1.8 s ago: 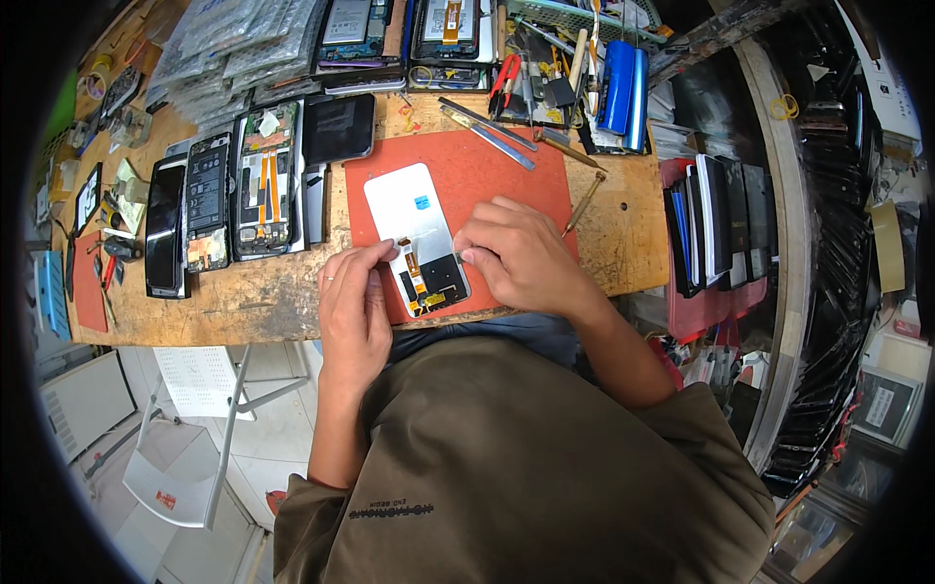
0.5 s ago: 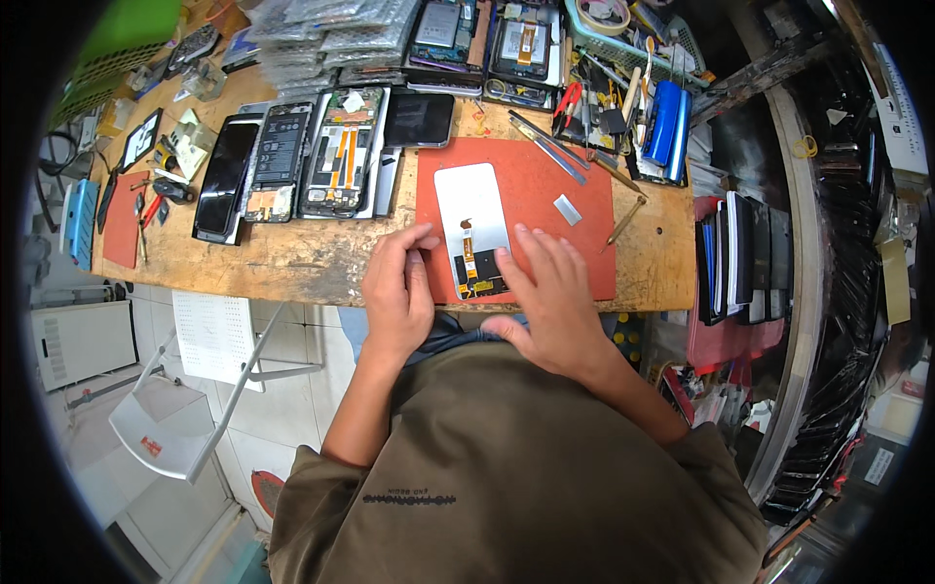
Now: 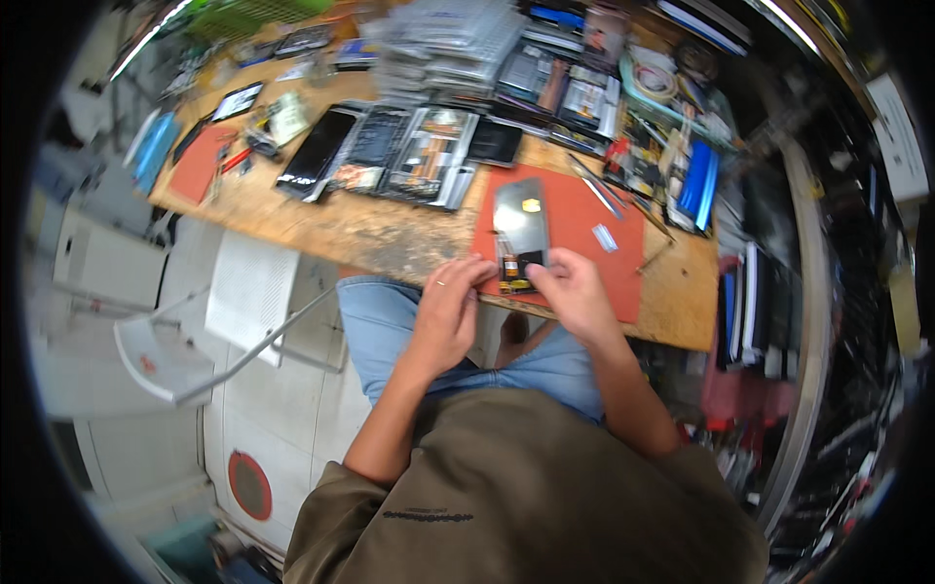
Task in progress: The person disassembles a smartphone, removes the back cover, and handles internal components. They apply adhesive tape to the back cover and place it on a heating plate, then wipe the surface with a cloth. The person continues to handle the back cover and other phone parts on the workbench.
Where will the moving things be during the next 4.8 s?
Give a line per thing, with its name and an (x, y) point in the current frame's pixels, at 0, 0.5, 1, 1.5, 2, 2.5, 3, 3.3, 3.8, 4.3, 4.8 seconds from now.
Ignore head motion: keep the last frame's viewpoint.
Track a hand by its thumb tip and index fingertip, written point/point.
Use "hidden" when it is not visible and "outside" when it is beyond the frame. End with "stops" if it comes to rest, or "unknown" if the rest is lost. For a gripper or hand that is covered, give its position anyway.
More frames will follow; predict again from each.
phone display panel with silver back and orange flex cable: (522, 235) (536, 226) (288, 265) (143, 212) (161, 184) (155, 141) (176, 156) (162, 133) (168, 146) (161, 167) (143, 149)
white folding chair: (226, 311) (226, 311) (234, 321) (202, 352) (166, 352) (143, 333) (373, 453) stops
left hand: (464, 293)/(481, 266) (133, 402)/(134, 402) (167, 376)/(168, 373) (150, 406)/(149, 407) (128, 398)/(135, 405) (147, 321)/(152, 323) (201, 275)/(209, 278) (210, 252)/(219, 256) (221, 234)/(230, 236) (229, 227)/(242, 226) (214, 245)/(227, 245)
right hand: (531, 265)/(528, 255) (564, 265)/(553, 251) (306, 287)/(306, 279) (147, 229)/(155, 229) (167, 187)/(165, 196) (152, 148)/(155, 151) (177, 160)/(186, 158) (164, 136)/(170, 136) (170, 149)/(179, 143) (160, 170)/(173, 159) (141, 152)/(151, 139)

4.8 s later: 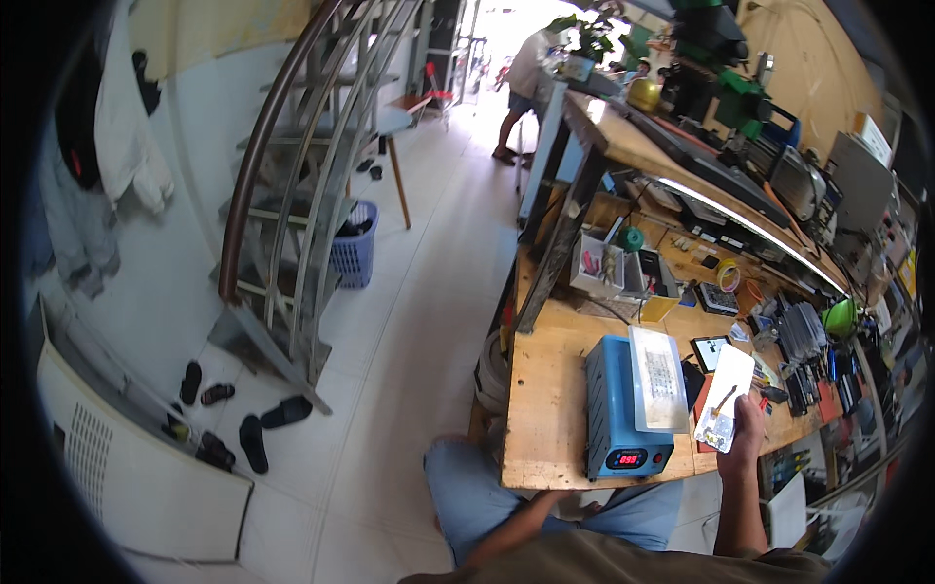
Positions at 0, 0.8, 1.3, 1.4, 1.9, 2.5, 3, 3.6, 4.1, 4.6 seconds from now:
phone display panel with silver back and orange flex cable: (725, 397) (701, 399) (714, 414) (711, 413) (678, 389) (641, 391) (637, 390) (643, 390) (693, 412) (693, 381)
left hand: (580, 513)/(576, 508) (610, 533)/(619, 518) (620, 419)/(619, 382) (614, 429)/(616, 391) (620, 420)/(620, 379) (617, 411)/(615, 379) (610, 416)/(614, 383) (615, 423)/(628, 391) (671, 431)/(651, 377) (667, 411)/(671, 374)
right hand: (744, 401)/(732, 384) (722, 398)/(706, 385) (728, 415)/(716, 405) (732, 417)/(720, 404) (701, 385)/(688, 381) (669, 385)/(664, 387) (686, 425)/(681, 426) (658, 419)/(665, 422) (718, 391)/(713, 380) (699, 386)/(684, 376)

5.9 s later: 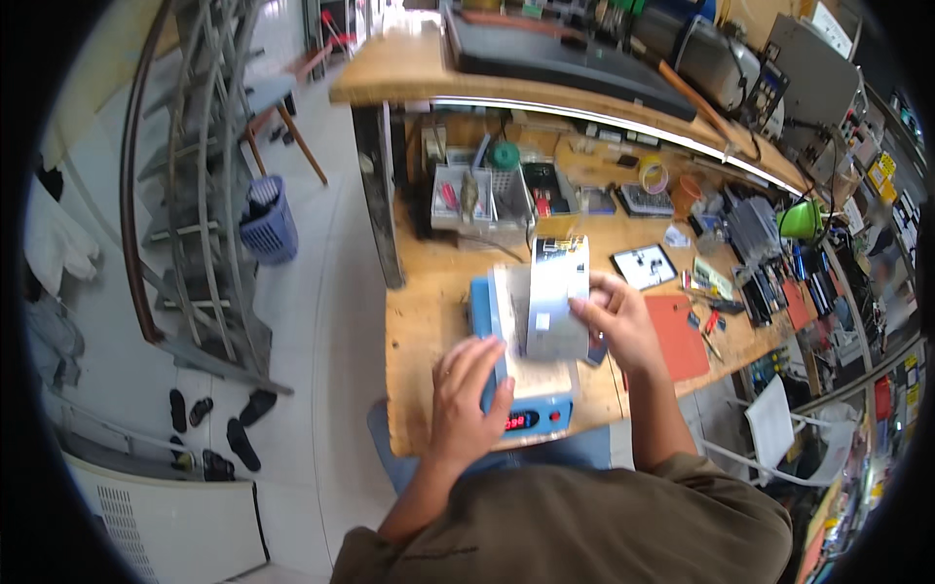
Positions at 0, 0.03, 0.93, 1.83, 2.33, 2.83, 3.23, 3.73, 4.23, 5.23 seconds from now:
phone display panel with silver back and orange flex cable: (558, 298) (562, 297) (534, 327) stops
brownish wire-wrapped handle tool: (469, 194) (469, 194) (469, 194) hidden hidden (464, 147) (574, 383) (613, 398) (639, 389) (658, 441)
left hand: (505, 382)/(500, 348) (504, 381)/(498, 347) (494, 378)/(492, 343) (461, 198)/(441, 185) (460, 205)/(447, 190) (467, 167)/(460, 139) (620, 378)/(605, 340) (608, 440)/(614, 431) (628, 423)/(631, 410) (624, 445)/(630, 432)
right hand: (572, 301)/(570, 280) (574, 300)/(572, 280) (567, 331)/(570, 320) (565, 404)/(571, 373) (588, 377)/(588, 375) (599, 373)/(597, 370) (594, 394)/(611, 364) (625, 409)/(616, 388) (641, 401)/(642, 388) (659, 444)/(668, 438)

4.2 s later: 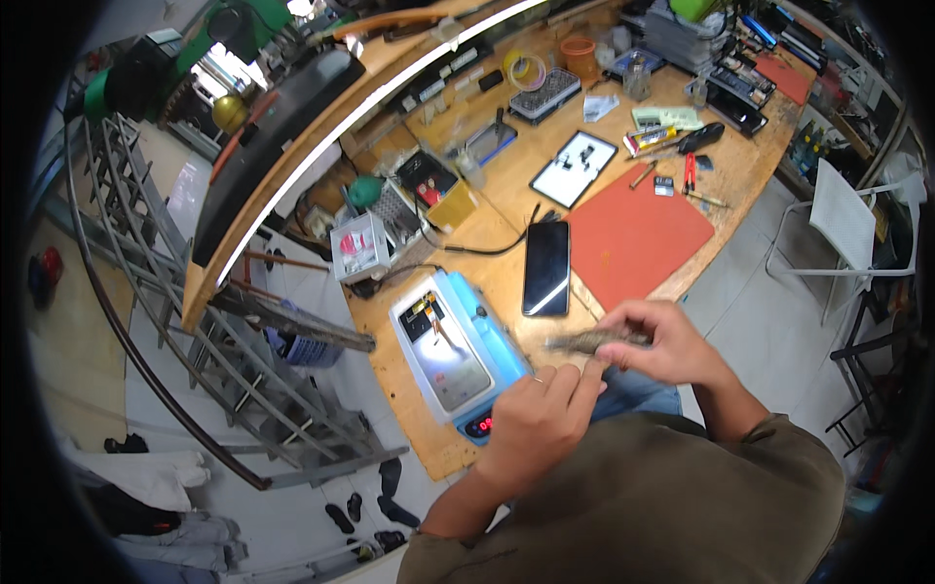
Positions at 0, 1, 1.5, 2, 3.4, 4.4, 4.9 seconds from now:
brownish wire-wrapped handle tool: (596, 342) (633, 410) (637, 486) (564, 450) (530, 326) (518, 225) (534, 181)
small wire spool with red and white label: hidden hidden (584, 452) hidden (475, 463) (478, 467) (455, 471)
left hand: (596, 389)/(591, 374) (602, 413)/(596, 401) (594, 441)/(594, 425) (570, 439)/(565, 420) (470, 453)/(466, 453) (470, 453)/(469, 449) (445, 457)/(445, 454)
right hand: (603, 356)/(603, 336) (631, 408)/(645, 393) (643, 466)/(660, 437) (586, 461)/(592, 437) (517, 355)/(511, 336) (510, 250)/(508, 232) (525, 203)/(527, 191)

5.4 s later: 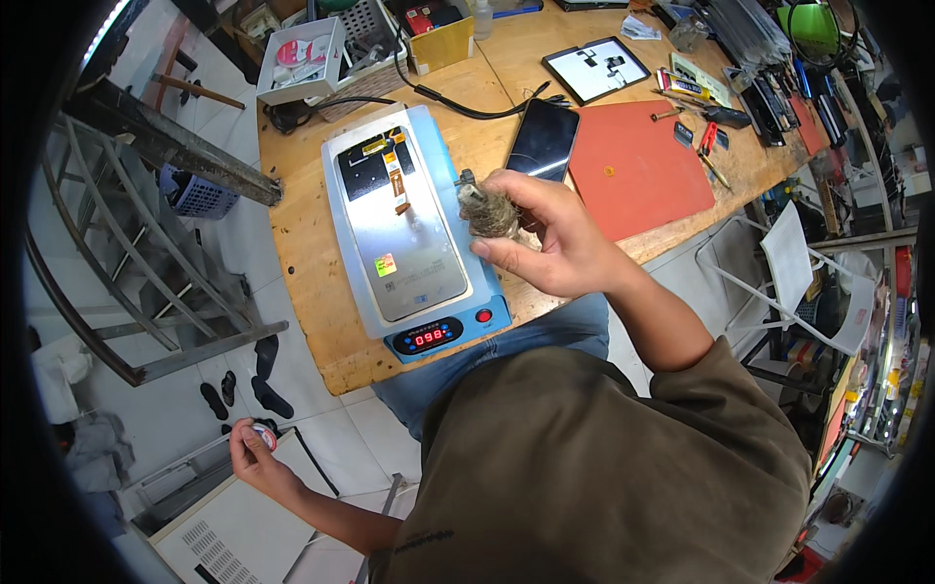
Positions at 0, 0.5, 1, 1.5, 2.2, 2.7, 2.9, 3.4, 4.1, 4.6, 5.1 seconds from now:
brownish wire-wrapped handle tool: (486, 209) (550, 18) (536, 111) (512, 84) (611, 71) (530, 180) (630, 108) (694, 119) (554, 117) (733, 99) (599, 136)
small wire spool with red and white label: (262, 437) (382, 382) (269, 415) (271, 407) (286, 389) (224, 389) (278, 360) (310, 344) (219, 327) (365, 322) (199, 260)
left hand: (243, 426)/(251, 422) (376, 363)/(371, 354) (251, 410)/(254, 403) (253, 400)/(257, 394) (276, 379)/(281, 372) (206, 381)/(214, 377) (263, 348)/(272, 344) (299, 325)/(305, 322) (202, 317)/(212, 313) (357, 304)/(362, 301) (187, 249)/(192, 243)
right hand: (477, 242)/(469, 197) (528, 32)/(533, 21) (523, 140)/(516, 117) (497, 112)/(490, 87) (590, 80)/(591, 71) (516, 209)/(510, 176) (612, 114)/(612, 103) (679, 116)/(680, 115) (551, 142)/(544, 119) (709, 97)/(713, 97) (589, 154)/(589, 124)

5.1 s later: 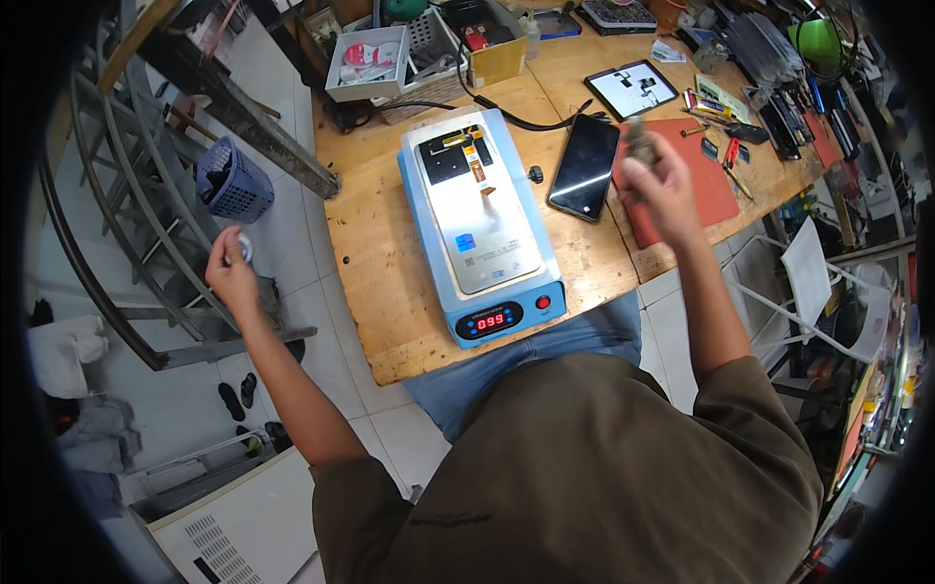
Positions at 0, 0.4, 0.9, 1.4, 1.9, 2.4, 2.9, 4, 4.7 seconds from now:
brownish wire-wrapped handle tool: (638, 147) (550, 176) (686, 71) (705, 132) (544, 198) (684, 66) (687, 117) (712, 98) (539, 191)
small wire spool with red and white label: (243, 248) (227, 303) (353, 282) (301, 261) (317, 261) (335, 263) (280, 240) (384, 271) hidden
left hand: (231, 235)/(237, 232) (214, 290)/(222, 288) (357, 273)/(360, 287) (316, 236)/(318, 243) (208, 272)/(211, 274) (354, 248)/(353, 256) (296, 224)/(298, 228) (404, 255)/(399, 261) (220, 259)/(224, 259)
right hand: (630, 163)/(629, 138) (545, 201)/(539, 159) (672, 72)/(679, 66) (692, 130)/(693, 122) (535, 223)/(529, 180) (670, 67)/(679, 59) (671, 120)/(674, 110) (698, 92)/(700, 91) (531, 207)/(527, 169)

